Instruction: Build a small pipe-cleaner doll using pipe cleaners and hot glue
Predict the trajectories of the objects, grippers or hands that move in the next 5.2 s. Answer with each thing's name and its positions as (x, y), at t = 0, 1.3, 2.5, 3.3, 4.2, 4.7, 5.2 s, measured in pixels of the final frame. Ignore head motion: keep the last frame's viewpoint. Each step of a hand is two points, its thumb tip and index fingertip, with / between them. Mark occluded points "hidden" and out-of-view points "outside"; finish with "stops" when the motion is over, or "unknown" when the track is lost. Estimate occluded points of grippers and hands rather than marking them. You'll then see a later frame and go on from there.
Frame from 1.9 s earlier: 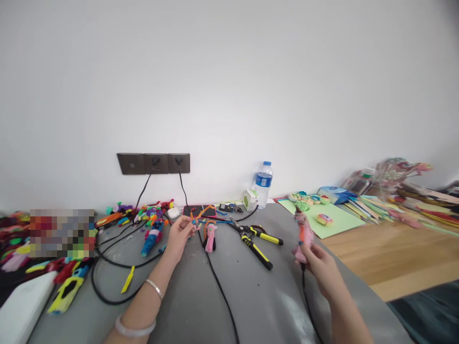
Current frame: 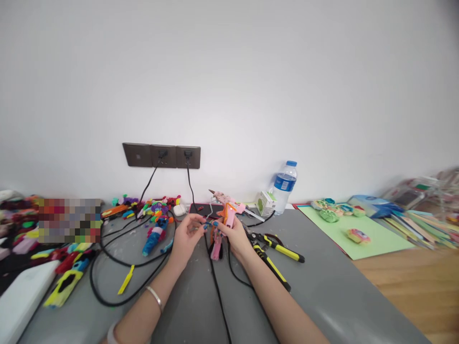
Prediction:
pink hot glue gun: (230, 206) (229, 206) (229, 207) (224, 208) (224, 214) (220, 218) (220, 218)
orange pipe cleaner piece: (211, 223) (208, 222) (208, 224) (207, 221) (190, 209) stops
left hand: (206, 226)/(203, 221) (203, 226)/(201, 225) (199, 226)/(204, 226) (203, 225)/(200, 225) (185, 213)/(183, 213) stops
right hand: (214, 222)/(218, 216) (214, 222)/(217, 216) (215, 222)/(218, 218) (213, 227)/(216, 223) (221, 219)/(222, 238) (214, 224)/(221, 242) (215, 224)/(221, 245)

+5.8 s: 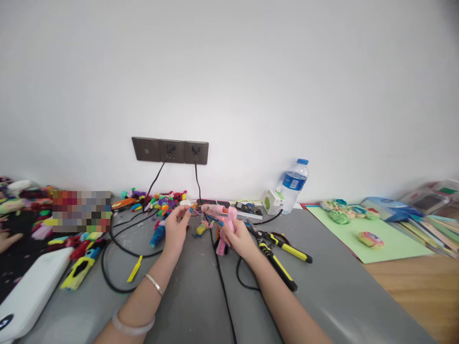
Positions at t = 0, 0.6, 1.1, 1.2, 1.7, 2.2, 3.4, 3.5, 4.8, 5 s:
pink hot glue gun: (227, 214) (227, 214) (231, 211) (237, 208) (289, 197) (349, 264) (339, 275) stops
orange pipe cleaner piece: (196, 206) (196, 206) (196, 204) (196, 203) (199, 204) (209, 217) (206, 209) (206, 209) (213, 214) (213, 214)
left hand: (191, 210)/(191, 209) (191, 210)/(191, 209) (189, 209)/(189, 208) (189, 208)/(189, 207) (192, 208)/(190, 207) (204, 218)/(201, 214) (198, 211)/(197, 209) (198, 210)/(197, 209) (204, 219)/(208, 219) (204, 219)/(208, 219)
right hand: (218, 223)/(226, 237) (219, 223)/(226, 237) (226, 218)/(229, 238) (235, 214)/(228, 229) (291, 202)/(270, 214) (345, 255)/(343, 278) (216, 210)/(212, 209) (216, 210)/(212, 210) (221, 212)/(218, 214) (221, 212)/(218, 213)

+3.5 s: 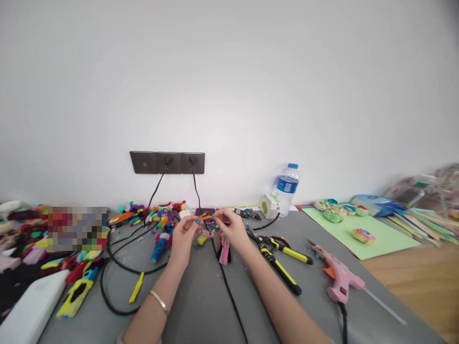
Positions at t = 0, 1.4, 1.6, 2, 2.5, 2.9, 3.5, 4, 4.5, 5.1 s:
orange pipe cleaner piece: (207, 218) (213, 222) stops
left hand: (199, 220)/(197, 219) (205, 228)/(209, 227) stops

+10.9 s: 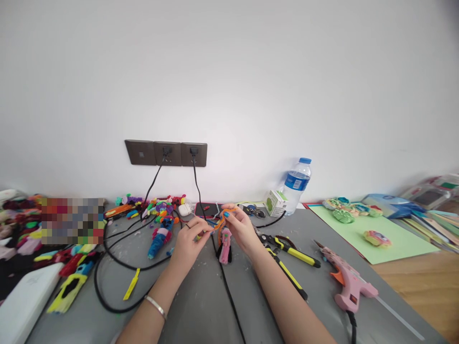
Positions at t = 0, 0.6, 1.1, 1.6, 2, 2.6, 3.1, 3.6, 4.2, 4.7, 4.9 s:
left hand: (209, 229)/(213, 233) (210, 231)/(214, 235) (208, 228)/(208, 225) (208, 232)/(211, 231) (208, 233)/(211, 231) (208, 234)/(210, 233) stops
right hand: (225, 212)/(223, 208) (222, 215)/(221, 215) (227, 213)/(227, 213) (227, 214)/(227, 214) (226, 215)/(226, 214) (224, 217)/(224, 217) stops

